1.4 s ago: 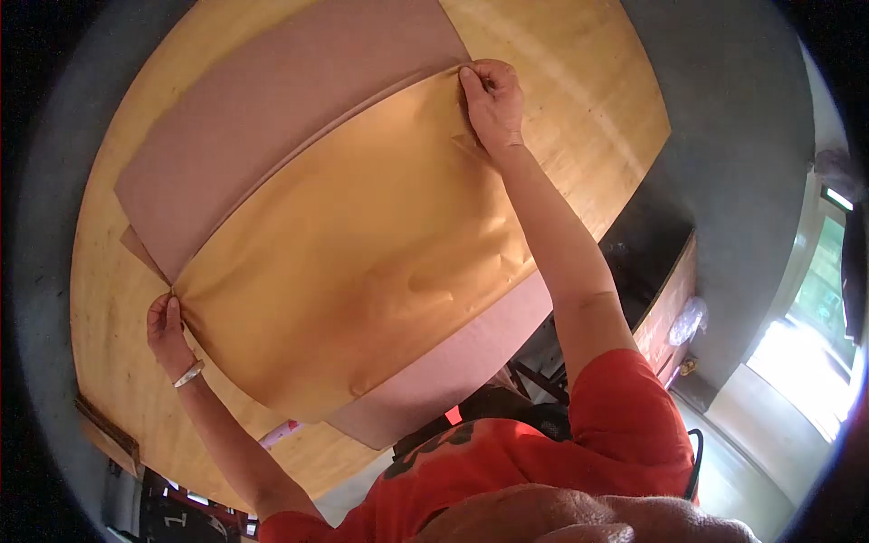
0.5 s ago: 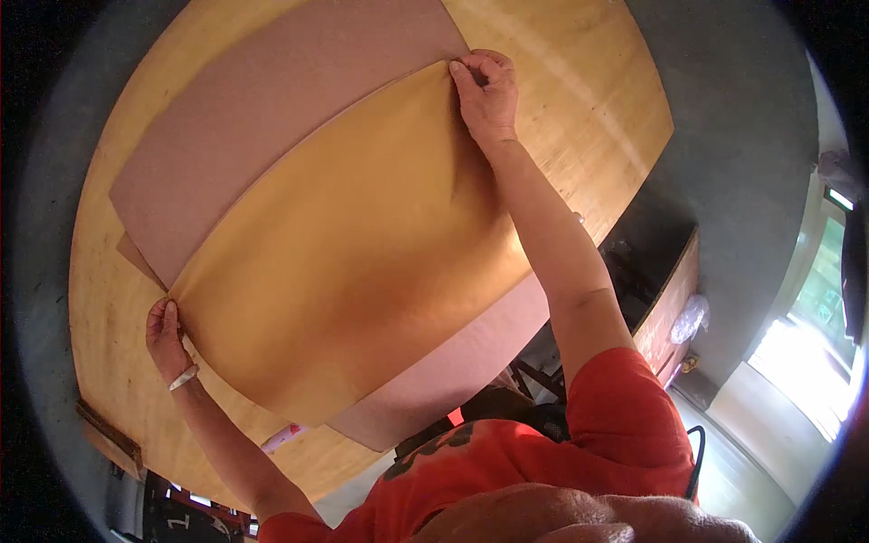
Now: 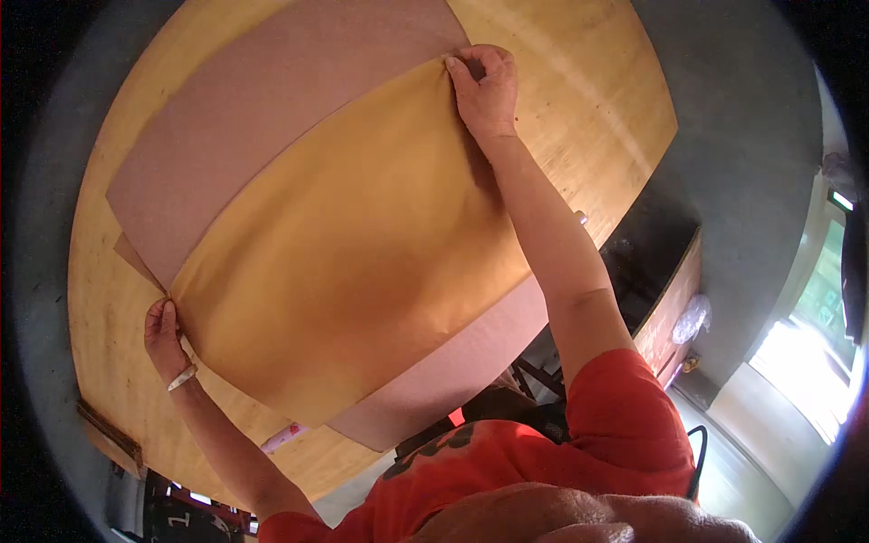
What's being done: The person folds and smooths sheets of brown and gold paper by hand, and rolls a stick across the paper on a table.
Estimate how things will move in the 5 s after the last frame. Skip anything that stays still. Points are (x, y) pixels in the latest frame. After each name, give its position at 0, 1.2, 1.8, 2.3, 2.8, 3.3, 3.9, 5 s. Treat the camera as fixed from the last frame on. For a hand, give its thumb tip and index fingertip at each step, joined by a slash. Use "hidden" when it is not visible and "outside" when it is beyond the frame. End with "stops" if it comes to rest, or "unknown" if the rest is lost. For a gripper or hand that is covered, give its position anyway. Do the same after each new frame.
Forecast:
gold paper sheet: (353, 244) (397, 269) (420, 277) (388, 262) (379, 276) (469, 371) (592, 497) outside
left hand: (169, 304)/(168, 301) (216, 471)/(214, 477) (209, 475)/(208, 475) (152, 392)/(149, 383) (141, 379)/(138, 372) (179, 489)/(173, 483) outside outside
right hand: (451, 61)/(461, 55) (447, 64)/(441, 45) (462, 55)/(460, 48) (479, 48)/(472, 37) (506, 44)/(494, 26) (673, 146)/(671, 117) (752, 330)/(768, 313) (758, 324)/(771, 314)

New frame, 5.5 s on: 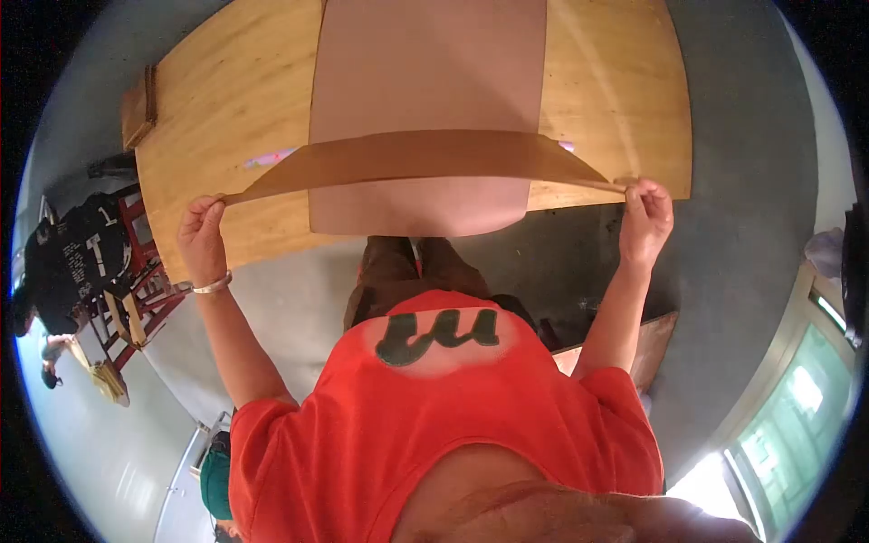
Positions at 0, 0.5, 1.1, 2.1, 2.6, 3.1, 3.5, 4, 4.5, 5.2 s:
gold paper sheet: (424, 155) (427, 92) (431, 84) (435, 72) (435, 141) (403, 169) (400, 168) (411, 154) (416, 148) (433, 87)
left hand: (214, 205)/(212, 198) (285, 46)/(288, 46) (328, 29)/(327, 29) (245, 99)/(245, 93) (229, 176)/(228, 169) (233, 191)/(237, 185) (234, 190)/(234, 182) (239, 177)/(242, 171) (229, 204)/(234, 196) (286, 48)/(285, 51)
right hand: (629, 188)/(641, 178) (592, 55)/(595, 50) (549, 38)/(556, 32) (607, 63)/(617, 54) (630, 141)/(640, 128) (633, 156)/(638, 143) (631, 151)/(635, 139) (630, 138)/(636, 126) (631, 175)/(637, 163) (593, 53)/(594, 44)

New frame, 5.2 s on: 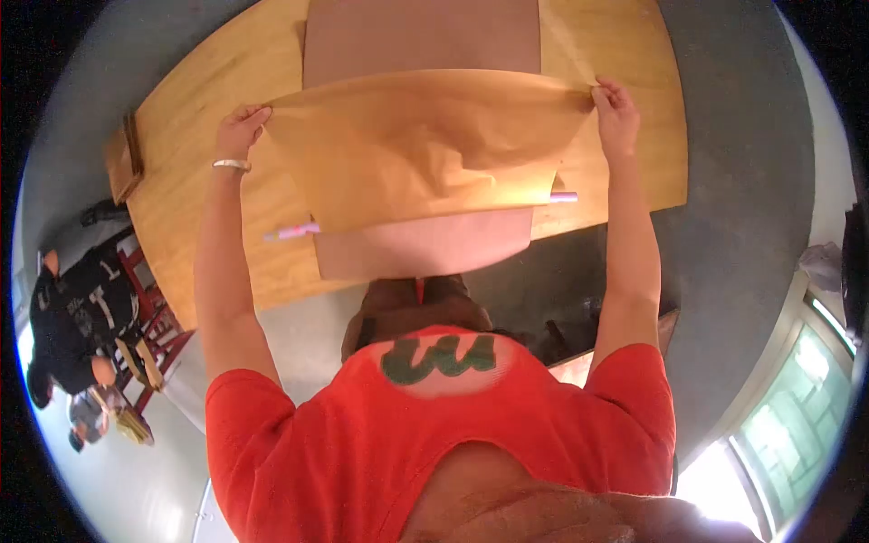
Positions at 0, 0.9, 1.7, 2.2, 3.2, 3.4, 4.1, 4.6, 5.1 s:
lilac patterned stick: (293, 232) (293, 232) (293, 232) (293, 232) (293, 232) (293, 232) (293, 232) (538, 183) (560, 181)
left hand: (267, 109)/(267, 112) (306, 70)/(301, 69) (325, 67)/(333, 60) (372, 61)/(336, 62) (411, 66)/(444, 56) (413, 66)/(444, 56) unknown
right hand: (595, 91)/(596, 79) (536, 50)/(540, 44) (533, 51)/(538, 45) (534, 52)/(538, 46) (543, 53)/(550, 44) (543, 53)/(554, 45) (581, 173)/(578, 161) (571, 184)/(569, 172) (599, 187)/(596, 167)

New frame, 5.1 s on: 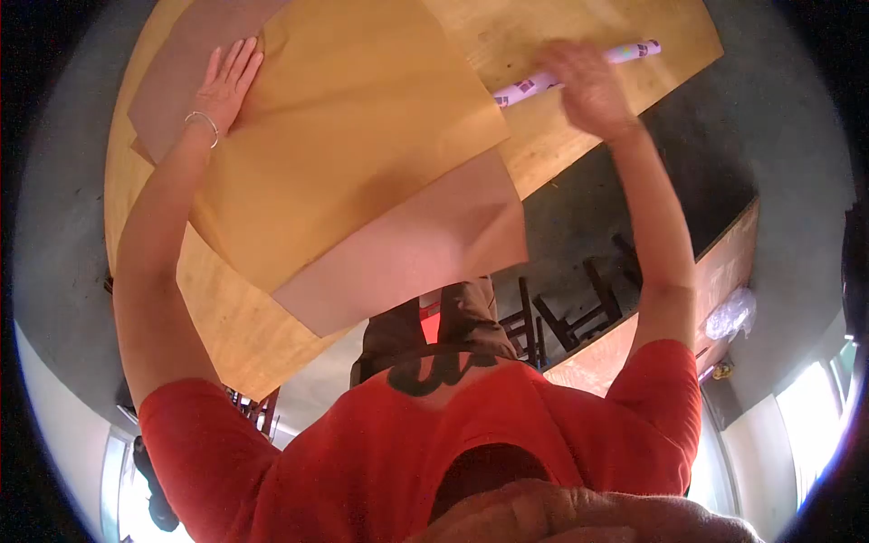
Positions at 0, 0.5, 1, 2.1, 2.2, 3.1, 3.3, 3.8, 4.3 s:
lilac patterned stick: (536, 84) (578, 95) (649, 106) (339, 147) (343, 149) (377, 102) (387, 88) (401, 82) (431, 65)
right hand: (581, 77)/(557, 48) (656, 88)/(643, 75) (751, 158)/(746, 145) (346, 192)/(354, 159) (350, 191)/(361, 161) (386, 127)/(392, 102) (396, 118)/(406, 90) (398, 98)/(411, 69) (434, 79)/(439, 48)

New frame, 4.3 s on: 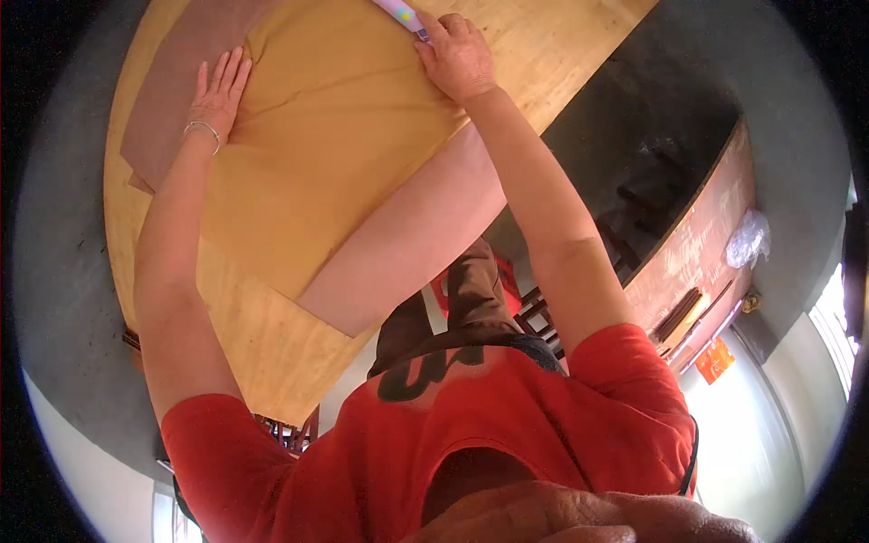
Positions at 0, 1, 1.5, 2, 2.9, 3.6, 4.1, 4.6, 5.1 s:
lilac patterned stick: (418, 30) (317, 136) (310, 117) (310, 117) (313, 120) (310, 154) (296, 194) (274, 225) (257, 237)
left hand: (213, 101)/(244, 59) (226, 106)/(243, 62) (221, 103)/(240, 61) (216, 113)/(231, 63) (334, 129)/(322, 139) (324, 155)/(317, 164) (306, 186)/(303, 196) (282, 219)/(274, 230) (271, 237)/(255, 241)
right hand: (422, 44)/(422, 16) (311, 114)/(309, 86) (298, 70)/(282, 45) (292, 79)/(272, 57) (299, 75)/(277, 55) (319, 66)/(298, 47) unknown

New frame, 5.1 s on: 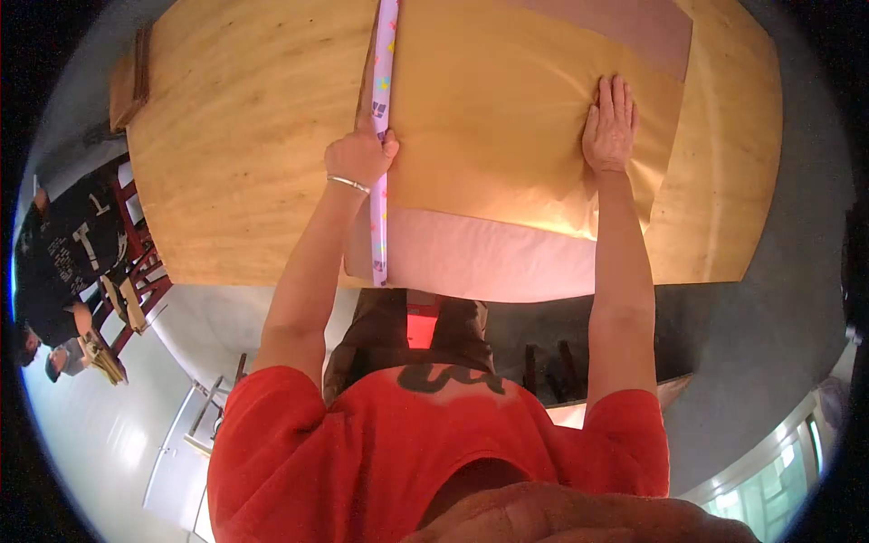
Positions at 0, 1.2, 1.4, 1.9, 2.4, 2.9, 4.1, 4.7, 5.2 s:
lilac patterned stick: (380, 119) (303, 144) (276, 138) (286, 69) stops
left hand: (389, 134)/(364, 116) (310, 159)/(290, 162) (284, 177)/(266, 179) (509, 107)/(517, 74) (578, 92)/(597, 57) (583, 96)/(604, 65) (580, 96)/(600, 63) (661, 87)/(667, 65) (673, 86)/(686, 70)
right hand: (594, 103)/(605, 77) (595, 106)/(604, 78) (596, 104)/(606, 76) (598, 105)/(608, 78) (603, 106)/(615, 81) (671, 194)/(677, 186) (639, 251)/(632, 260) stops

